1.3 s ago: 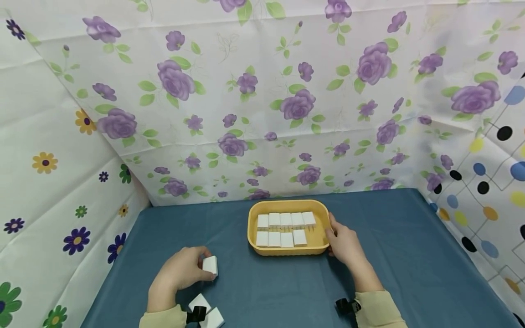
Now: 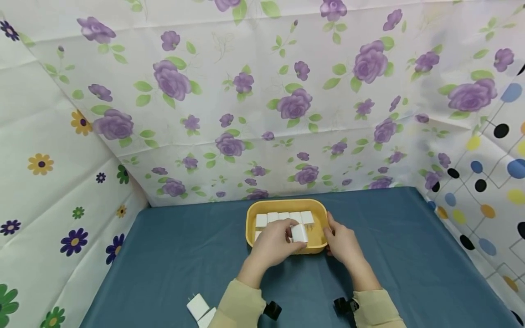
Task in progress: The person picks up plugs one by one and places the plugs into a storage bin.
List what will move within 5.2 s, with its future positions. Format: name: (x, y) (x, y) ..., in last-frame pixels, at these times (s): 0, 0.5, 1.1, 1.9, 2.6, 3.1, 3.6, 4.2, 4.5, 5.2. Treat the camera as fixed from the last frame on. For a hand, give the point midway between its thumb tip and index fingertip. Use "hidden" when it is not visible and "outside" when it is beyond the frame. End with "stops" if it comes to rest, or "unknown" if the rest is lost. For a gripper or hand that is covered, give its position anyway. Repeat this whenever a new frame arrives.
white plug adapter: (299, 234) (313, 231) (312, 235) stops
white plug adapter: (198, 307) (198, 307) (198, 307) (198, 307) (198, 307) (198, 307) (201, 305) (201, 297) stops
left hand: (299, 233) (312, 230) (309, 234) (305, 227) (233, 234) (198, 284) (199, 297) (204, 292) (207, 290) (203, 294)

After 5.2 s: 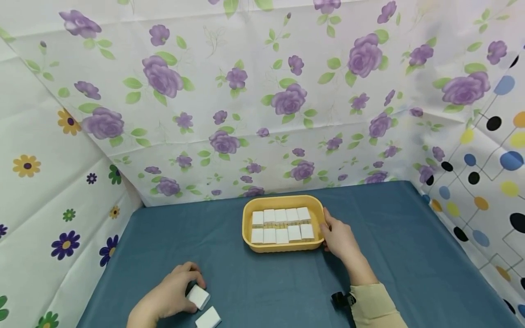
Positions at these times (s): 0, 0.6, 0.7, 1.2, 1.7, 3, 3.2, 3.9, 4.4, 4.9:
white plug adapter: (198, 297) (201, 293) (200, 292) (202, 283) (205, 267) (256, 217) (259, 214) stops
left hand: (200, 294) (204, 293) (204, 291) (207, 282) (211, 263) (256, 211) stops

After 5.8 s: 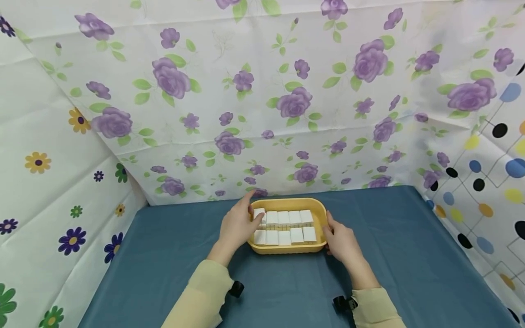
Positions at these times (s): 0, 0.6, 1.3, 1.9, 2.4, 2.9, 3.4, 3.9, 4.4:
white plug adapter: hidden (214, 320) (211, 317) (213, 314) (232, 281) (247, 247) (262, 222) (270, 213) hidden
left hand: (256, 202) (227, 294) (217, 318) (219, 315) (239, 280) (252, 245) (265, 221) (272, 212) unknown

